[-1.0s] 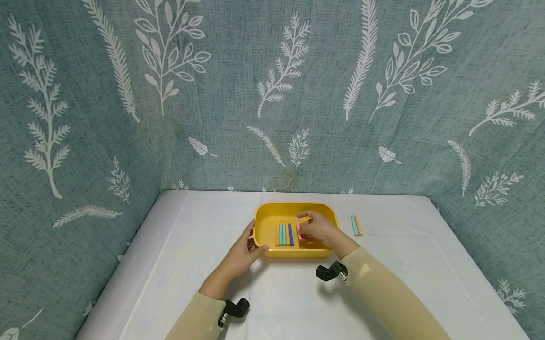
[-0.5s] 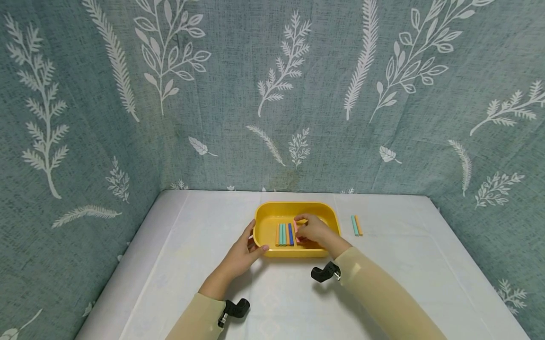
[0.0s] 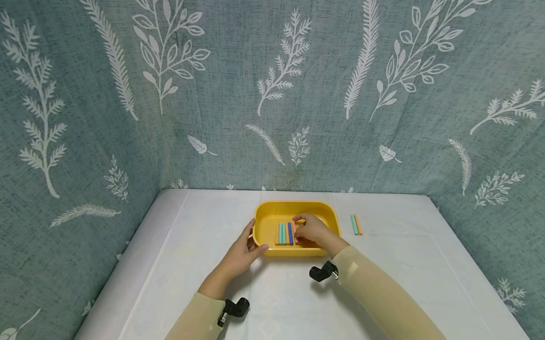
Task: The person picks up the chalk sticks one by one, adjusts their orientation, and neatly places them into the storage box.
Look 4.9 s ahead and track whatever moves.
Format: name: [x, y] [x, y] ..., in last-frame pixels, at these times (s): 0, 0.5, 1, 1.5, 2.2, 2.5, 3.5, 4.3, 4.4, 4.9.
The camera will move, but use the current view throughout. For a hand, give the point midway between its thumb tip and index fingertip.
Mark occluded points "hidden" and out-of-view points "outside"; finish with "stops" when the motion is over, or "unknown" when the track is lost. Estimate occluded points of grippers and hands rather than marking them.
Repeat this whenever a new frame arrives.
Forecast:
right hand: [286, 227] [285, 228] [288, 226] [295, 222] [313, 215] [323, 212] [350, 213] [350, 216] stops

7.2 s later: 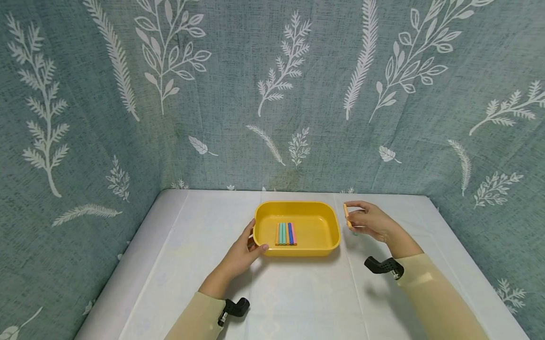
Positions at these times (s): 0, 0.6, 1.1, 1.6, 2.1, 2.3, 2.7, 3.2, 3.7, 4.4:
orange chalk stick: [347, 215] [321, 219] [306, 225] [299, 229] stops
right hand: [338, 210] [313, 214] [298, 220] [291, 225] [290, 228] [289, 228] [289, 229] [288, 229] [290, 228] [293, 225]

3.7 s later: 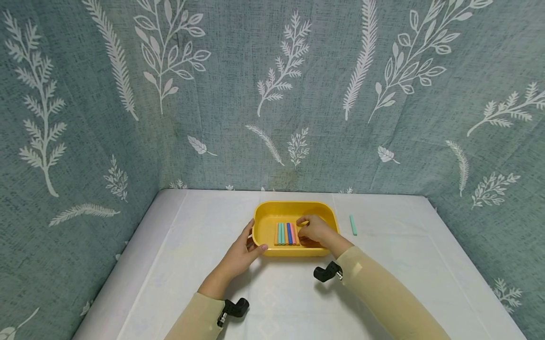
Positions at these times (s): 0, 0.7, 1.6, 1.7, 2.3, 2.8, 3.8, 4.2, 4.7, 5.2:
right hand: [289, 229] [292, 225] [314, 215] [318, 214] [337, 213] [345, 218] [342, 220] [344, 220] [348, 217] [344, 210]

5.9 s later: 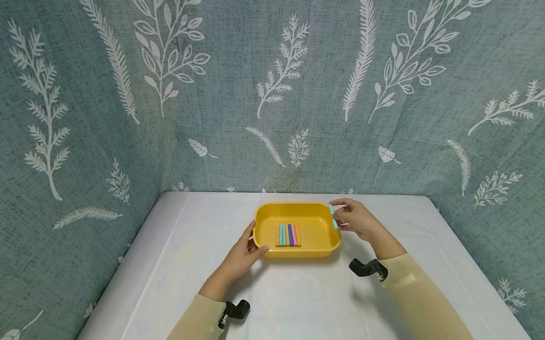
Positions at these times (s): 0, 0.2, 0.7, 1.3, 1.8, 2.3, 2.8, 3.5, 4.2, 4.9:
mint green chalk stick: [333, 216] [327, 217] [312, 223] [305, 227] [303, 232] stops
right hand: [324, 208] [317, 210] [303, 216] [297, 221] [294, 226] [293, 228] [293, 228] [293, 229] [297, 224] [310, 224]

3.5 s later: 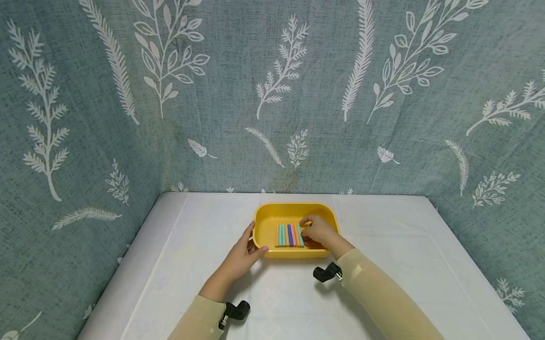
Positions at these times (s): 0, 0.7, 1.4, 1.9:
right hand: [292, 229] [297, 224] [309, 225] [319, 224]

